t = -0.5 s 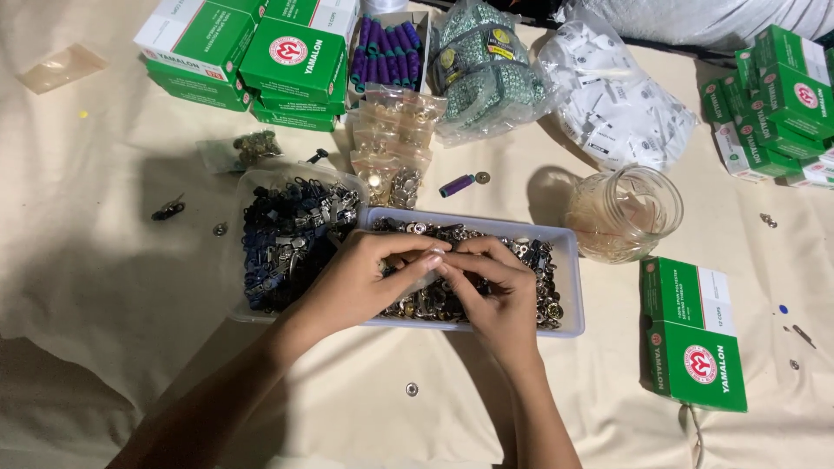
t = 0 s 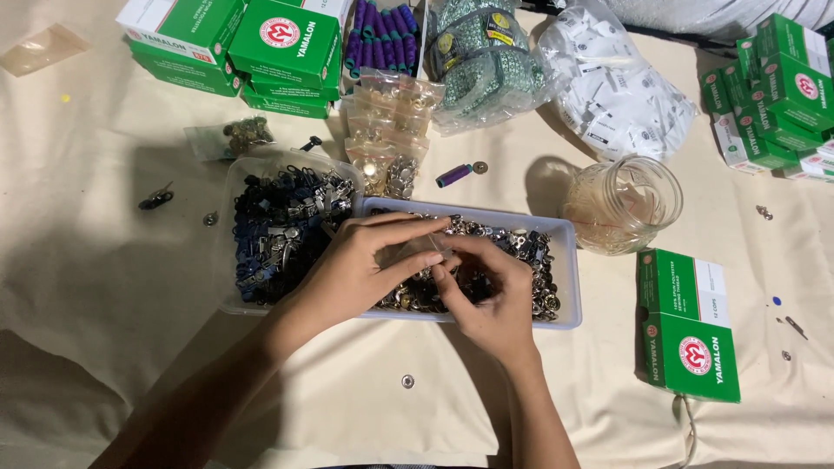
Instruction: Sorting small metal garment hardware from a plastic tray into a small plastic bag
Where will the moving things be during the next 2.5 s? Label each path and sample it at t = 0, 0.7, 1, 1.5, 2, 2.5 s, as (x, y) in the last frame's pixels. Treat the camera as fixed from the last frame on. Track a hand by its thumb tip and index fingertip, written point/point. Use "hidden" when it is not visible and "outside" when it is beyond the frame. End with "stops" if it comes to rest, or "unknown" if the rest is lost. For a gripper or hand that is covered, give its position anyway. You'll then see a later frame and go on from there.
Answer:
small clear plastic bag: (425, 255) (425, 257) (421, 258) (389, 216) (407, 240) (389, 207)
small metal fastener: hidden hidden hidden (415, 266) (451, 234) hidden
left hand: (436, 257)/(451, 221) (435, 268)/(454, 228) (430, 273)/(453, 221) (410, 219)/(417, 180) (428, 259)/(431, 204) (406, 213)/(405, 183)
right hand: (434, 265)/(440, 240) (444, 258)/(439, 240) (435, 269)/(435, 231) (417, 278)/(415, 257) (461, 241)/(460, 232) (445, 240)/(442, 230)

